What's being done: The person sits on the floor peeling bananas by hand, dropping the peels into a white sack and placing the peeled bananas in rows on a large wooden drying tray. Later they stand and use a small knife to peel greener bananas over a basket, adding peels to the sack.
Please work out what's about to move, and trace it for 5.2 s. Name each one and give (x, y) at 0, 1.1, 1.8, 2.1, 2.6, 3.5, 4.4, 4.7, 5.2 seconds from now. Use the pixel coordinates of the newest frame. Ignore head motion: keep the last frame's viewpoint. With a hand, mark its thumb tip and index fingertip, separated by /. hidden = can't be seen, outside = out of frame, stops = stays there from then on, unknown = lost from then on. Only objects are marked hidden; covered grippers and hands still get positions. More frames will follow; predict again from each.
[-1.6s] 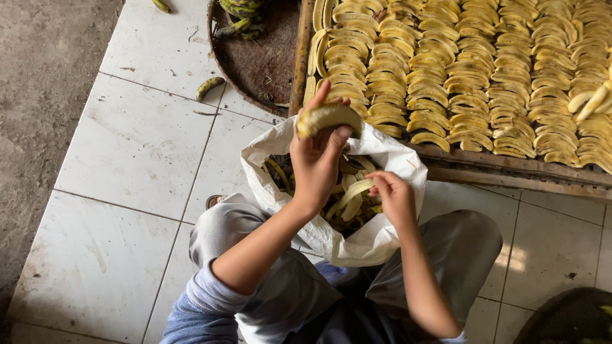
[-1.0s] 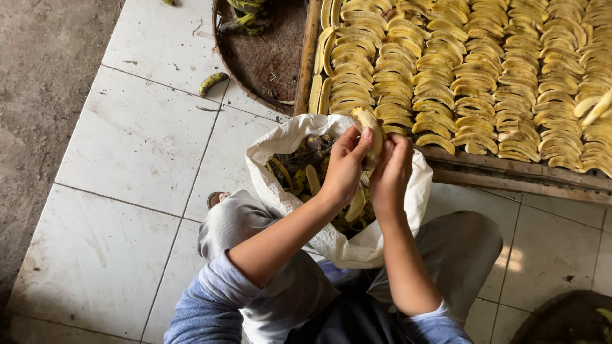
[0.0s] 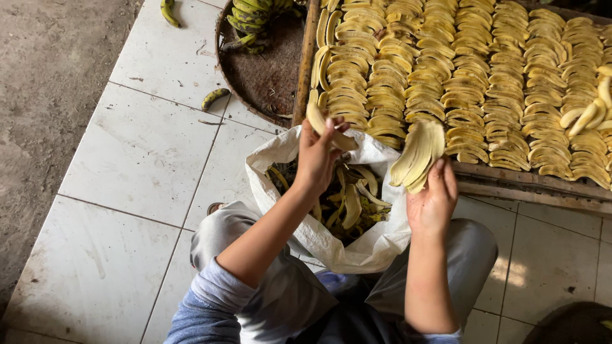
small ripe banana: (326, 128) outside hidden hidden hidden hidden hidden hidden hidden
small ripe banana: hidden hidden hidden (365, 161) (388, 157) (359, 150) (363, 155) (367, 156) (368, 151)
banana bunch with dark stalk: hidden (315, 154) (304, 145) (306, 150) (313, 155) stops
banana peel: (418, 155) (323, 207) stops
left hand: (330, 119)/(328, 109) (315, 183)/(323, 171) (307, 175)/(319, 166) (345, 168)/(344, 150) (372, 173)/(366, 154) (352, 136)/(364, 150) (362, 147)/(361, 144) (359, 143)/(368, 142) (359, 133)/(369, 135)

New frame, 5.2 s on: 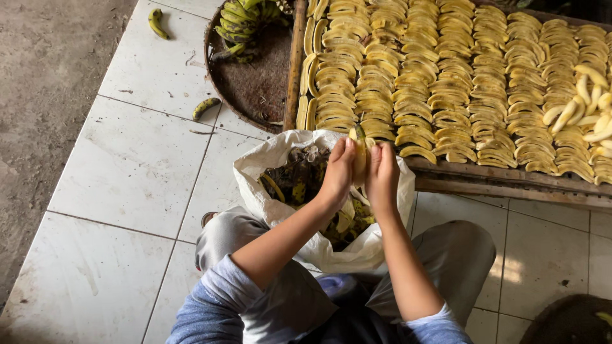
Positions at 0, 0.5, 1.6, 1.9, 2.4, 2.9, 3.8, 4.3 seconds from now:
small ripe banana: (359, 155) (360, 165) (309, 126) (361, 190) outside (594, 126) stops
small ripe banana: hidden hidden hidden hidden hidden (321, 172) (337, 166) (350, 169)
banana peel: hidden (383, 165) (357, 197) hidden hidden hidden hidden hidden
left hand: (350, 137)/(360, 139) (367, 171)/(368, 141) (311, 128)/(303, 105) (346, 195)/(355, 167) (288, 192)/(302, 182) (311, 184)/(307, 171) (336, 156)/(343, 173) (354, 191)/(354, 176)
right hand: (373, 146)/(371, 148) (404, 156)/(396, 157) (373, 189)/(370, 178) (350, 202)/(350, 182) outside/(605, 131) (385, 180)/(385, 165) (355, 180)/(358, 174) (488, 167)/(483, 168)

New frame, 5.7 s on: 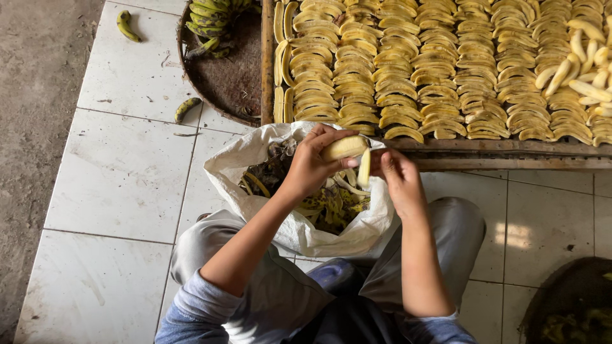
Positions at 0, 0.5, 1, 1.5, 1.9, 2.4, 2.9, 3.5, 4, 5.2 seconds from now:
small ripe banana: (344, 148) (342, 159) (285, 132) (340, 154) (285, 117) (358, 192) (608, 91) (570, 99) stops
small ripe banana: hidden hidden hidden hidden hidden hidden hidden hidden (342, 154) (368, 166)
banana bunch with dark stalk: (279, 156) (279, 156) (279, 156) (279, 156) (279, 156) (279, 156) (299, 149) (314, 162) (325, 160) (335, 172)
banana peel: (364, 167) (355, 172) (346, 177) (344, 173) (341, 171) hidden hidden hidden hidden hidden
left hand: (357, 167)/(353, 134) (353, 173)/(354, 148) (273, 113)/(284, 113) (355, 168)/(352, 147) (307, 116)/(299, 93) (350, 171)/(338, 134) (289, 153)/(295, 130) (325, 171)/(310, 155) (331, 166)/(321, 153) (338, 187)/(341, 168)
right hand: (383, 156)/(372, 151) (372, 160)/(368, 152) (374, 184)/(367, 177) (358, 149)/(360, 140) (365, 177)/(363, 172) (369, 180)/(369, 163) (607, 94)/outside (333, 172)/(333, 155) (366, 173)/(353, 144) (367, 175)/(362, 155)

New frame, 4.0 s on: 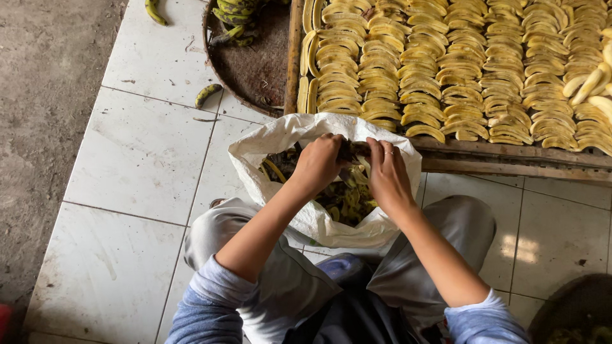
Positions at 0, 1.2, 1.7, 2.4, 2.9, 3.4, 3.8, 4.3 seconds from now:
small ripe banana: (360, 149) (389, 161) (424, 155) (382, 145) (361, 143) (366, 131) (364, 139) (344, 128)
banana bunch with dark stalk: (344, 153) (355, 165) (354, 159) (319, 146) (319, 146) hidden hidden hidden
banana peel: hidden hidden hidden hidden hidden (372, 153) (373, 159) (399, 146)
left hand: (348, 160)/(339, 146) (354, 181)/(358, 162) (356, 172)/(352, 157) (369, 154)/(378, 138) (371, 160)/(353, 147) (367, 143)/(366, 136) (374, 155)/(374, 135) (352, 125)/(350, 98)
right hand: (382, 170)/(372, 139) (384, 171)/(381, 150) (422, 164)/(418, 145) (391, 142)/(391, 135) (373, 140)/(372, 139) (384, 139)/(379, 134) (384, 148)/(378, 136) (413, 147)/(406, 136)

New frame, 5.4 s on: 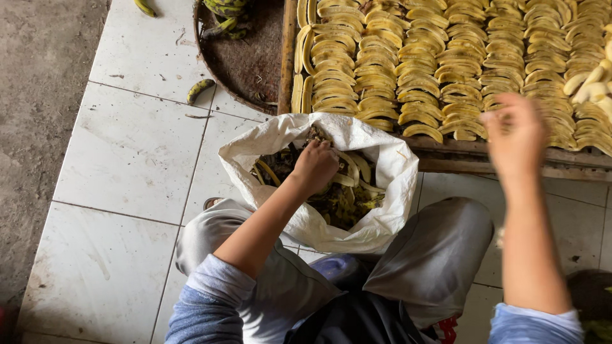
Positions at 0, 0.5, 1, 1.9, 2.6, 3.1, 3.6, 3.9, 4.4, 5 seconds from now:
small ripe banana: (589, 98) (563, 98) stops
small ripe banana: hidden hidden hidden (375, 151) (364, 136) (376, 135) (374, 167) (382, 171) (479, 140) (357, 138)
dark-blotched yellow banana: hidden hidden hidden (346, 127) (344, 124) (359, 127) (354, 157) (349, 154) (281, 169) hidden
left hand: (324, 169)/(324, 169) (309, 159)/(309, 158) (310, 145)/(311, 124) (350, 171)/(346, 154) (339, 162)/(329, 150) (342, 163)/(351, 143) (343, 200)/(363, 188) (342, 201)/(354, 188) (280, 192)/(282, 168) (361, 149)/(361, 127)
right hand: (487, 122)/(497, 111) (323, 191)/(318, 177) (327, 149)/(330, 138) (410, 145)/(381, 141) (369, 147)/(376, 126) (383, 142)/(388, 122) (374, 172)/(378, 151) (381, 175)/(380, 155) (485, 153)/(461, 128) (368, 147)/(373, 133)

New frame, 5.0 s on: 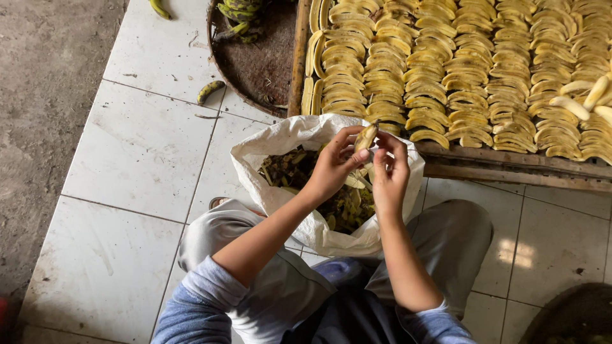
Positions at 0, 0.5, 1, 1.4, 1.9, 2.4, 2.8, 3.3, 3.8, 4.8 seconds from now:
small ripe banana: (364, 141) (368, 143) (364, 145) (373, 138) (335, 110) (357, 122) (354, 132) (345, 143) (591, 119) hidden
banana peel: hidden hidden hidden hidden (348, 145) (364, 122) (393, 121) hidden hidden hidden
left hand: (368, 152)/(368, 130) (365, 155)/(368, 131) (366, 141)/(364, 132) (377, 151)/(375, 129) (337, 114)/(335, 108) (357, 123)/(366, 111) (352, 114)/(366, 90) (348, 136)/(352, 127) (341, 189)/(325, 152) (328, 125)/(327, 110)
right hand: (375, 150)/(380, 136) (386, 140)/(381, 134) (374, 141)/(369, 130) (387, 141)/(377, 132) (351, 157)/(356, 146) (378, 151)/(377, 147) (428, 135)/(421, 127) (368, 178)/(378, 147) (582, 113)/(576, 109) (349, 176)/(353, 160)

